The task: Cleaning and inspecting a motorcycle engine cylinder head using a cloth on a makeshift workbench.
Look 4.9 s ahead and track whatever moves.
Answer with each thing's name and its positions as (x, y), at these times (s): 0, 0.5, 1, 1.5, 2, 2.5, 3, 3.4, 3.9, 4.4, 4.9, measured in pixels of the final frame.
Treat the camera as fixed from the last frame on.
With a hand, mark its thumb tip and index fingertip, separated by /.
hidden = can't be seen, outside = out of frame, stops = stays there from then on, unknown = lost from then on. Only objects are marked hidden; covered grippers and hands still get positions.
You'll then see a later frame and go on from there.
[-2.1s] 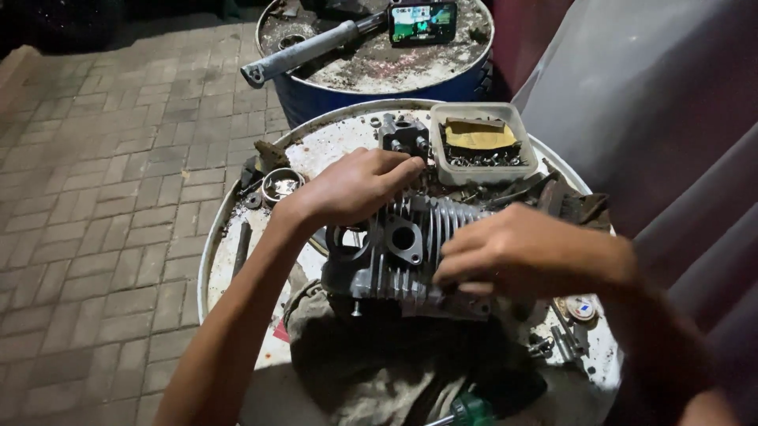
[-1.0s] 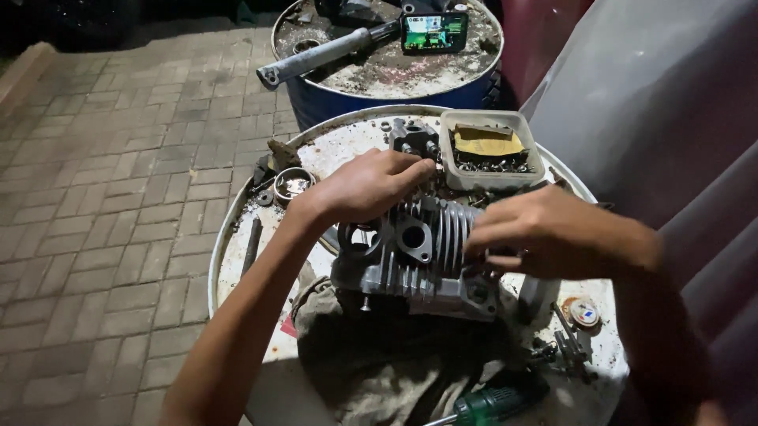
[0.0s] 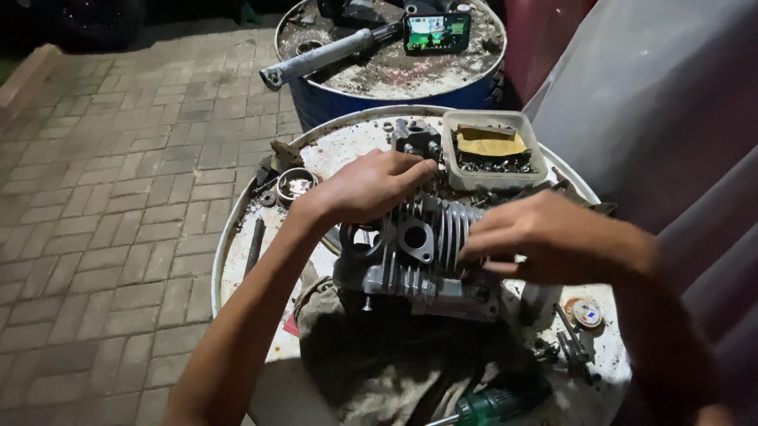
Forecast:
small dark piece of sandpaper: (469, 266) (463, 284) (470, 270) (463, 295) (472, 277) (466, 281) (465, 279) (471, 263) (455, 300) (476, 267) (461, 298)
right hand: (482, 271)/(462, 269) (472, 281)/(453, 282) (483, 273)/(459, 270) (468, 296)/(447, 289) (486, 279)/(461, 275) (477, 282)/(456, 279) (475, 284)/(457, 272) (488, 260)/(469, 256) (463, 303)/(450, 297) (487, 270)/(467, 263) (469, 288)/(449, 291)

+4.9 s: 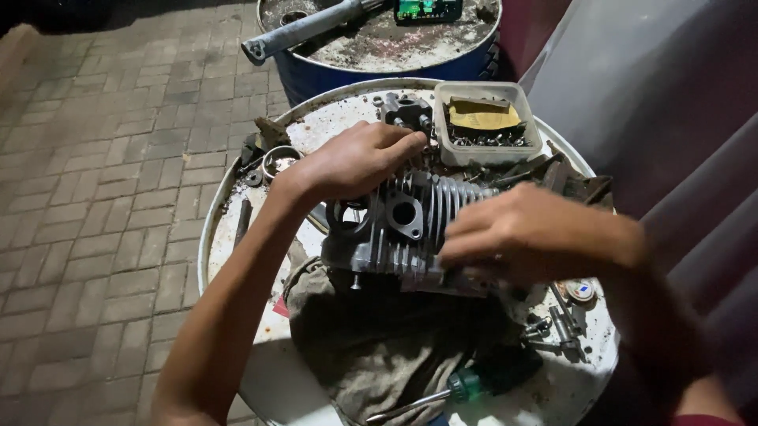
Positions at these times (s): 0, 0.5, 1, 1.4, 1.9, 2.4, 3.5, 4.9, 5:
small dark piece of sandpaper: (451, 273) (459, 259) (459, 251) (449, 266) (454, 261) (455, 261) (448, 279) (455, 272) (467, 244)
right hand: (460, 263)/(439, 266) (472, 255)/(450, 253) (469, 251)/(449, 249) (460, 266)/(446, 262) (469, 267)/(445, 261) (466, 260)/(447, 256) (462, 279)/(462, 272) (468, 278)/(449, 266) (473, 254)/(475, 239)

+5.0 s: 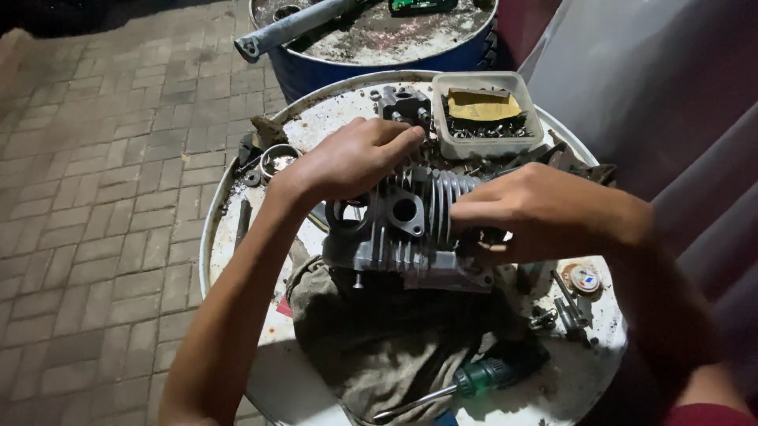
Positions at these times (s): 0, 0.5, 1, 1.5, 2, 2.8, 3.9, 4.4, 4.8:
small dark piece of sandpaper: (469, 239) (453, 280) (464, 246) (456, 280) (465, 245) (467, 239) (456, 273) (467, 248) (468, 245)
left hand: (425, 131)/(417, 145) (423, 133)/(419, 138) (425, 131)/(418, 142) (426, 131)/(419, 160) (424, 131)/(416, 147) (425, 131)/(398, 167) (425, 131)/(417, 145) (425, 129)/(418, 152) (425, 127)/(421, 138)
right hand: (476, 249)/(477, 234) (466, 280)/(465, 271) (483, 249)/(452, 235) (466, 276)/(472, 272) (471, 253)/(448, 237) (474, 253)/(463, 236) (470, 277)/(470, 264) (475, 254)/(465, 238) (478, 250)/(481, 237)

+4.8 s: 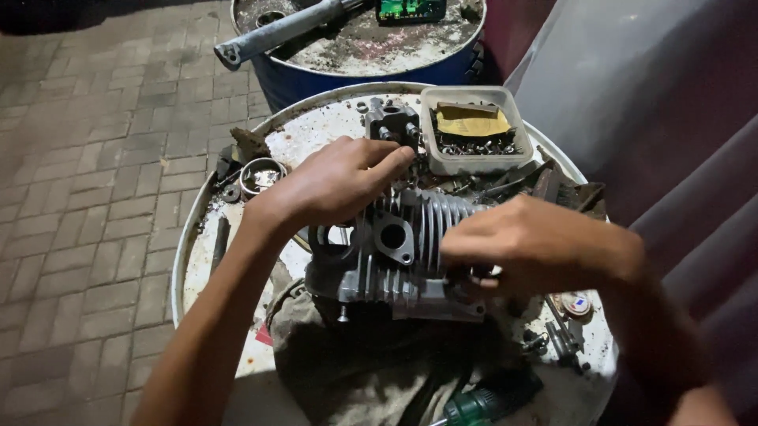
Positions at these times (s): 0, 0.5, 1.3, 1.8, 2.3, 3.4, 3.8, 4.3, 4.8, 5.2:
small dark piece of sandpaper: (459, 275) (451, 301) (459, 265) (445, 291) (453, 265) (442, 301) (450, 267) (435, 311) (452, 271) (446, 306)
right hand: (470, 278)/(473, 267) (451, 307)/(457, 296) (467, 275)/(452, 259) (453, 288)/(442, 287) (466, 269)/(449, 267) (449, 303)/(436, 300) (461, 259)/(447, 271) (441, 311)/(441, 307) (460, 269)/(445, 269) (447, 307)/(439, 296)

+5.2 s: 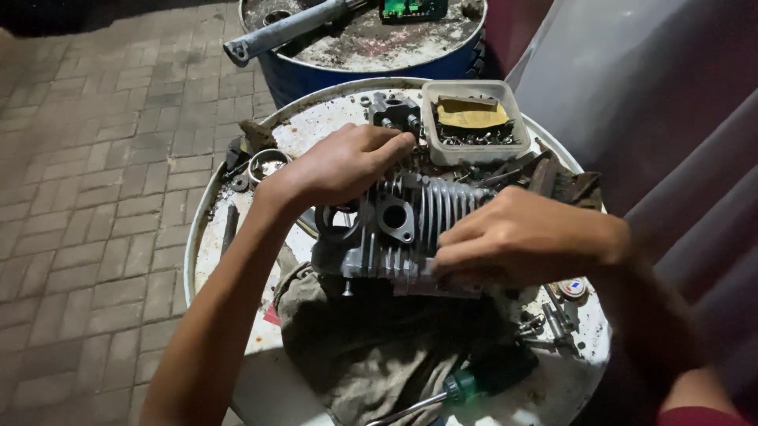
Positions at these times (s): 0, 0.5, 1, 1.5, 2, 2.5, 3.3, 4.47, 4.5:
small dark piece of sandpaper: (444, 278) (463, 240) (443, 277) (463, 243) (448, 264) (433, 281) (445, 258) (438, 263) (433, 266)
left hand: (414, 137)/(408, 142) (414, 136)/(404, 167) (416, 135)/(402, 161) (417, 133)/(408, 168) (410, 132)/(407, 171) (398, 147)/(393, 178) (389, 140)/(394, 181) stops
right hand: (445, 278)/(438, 269) (469, 249)/(461, 240) (448, 273)/(434, 269) (468, 243)/(453, 238) (451, 263)/(440, 258) (439, 275)/(427, 271) (441, 270)/(459, 257) (432, 263)/(438, 259) (425, 270)/(437, 263)

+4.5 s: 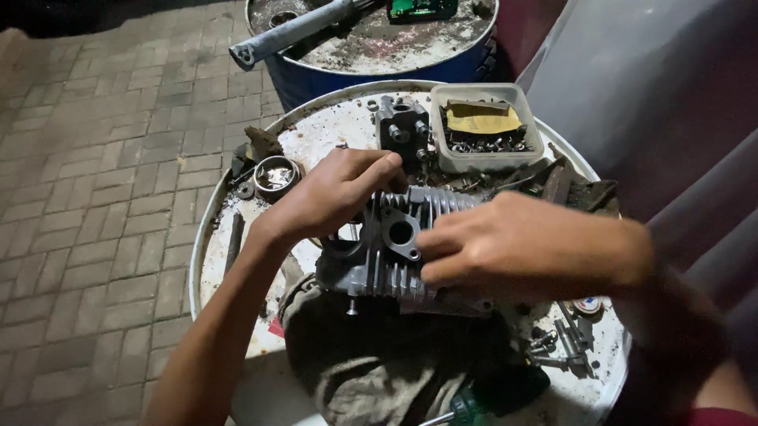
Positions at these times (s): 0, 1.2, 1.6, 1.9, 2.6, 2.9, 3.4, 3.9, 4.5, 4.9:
small dark piece of sandpaper: (442, 290) (460, 273) (451, 290) (446, 292) (445, 291) (456, 271) (449, 281) (459, 271) (462, 259) (452, 292)
right hand: (434, 295)/(447, 285) (458, 284)/(454, 275) (441, 280)/(428, 286) (451, 273)/(438, 282) (452, 302)/(458, 301) (462, 290)/(448, 282) (449, 295)/(431, 293) (465, 283)/(447, 277) (467, 268)/(454, 266) (449, 294)/(444, 296)

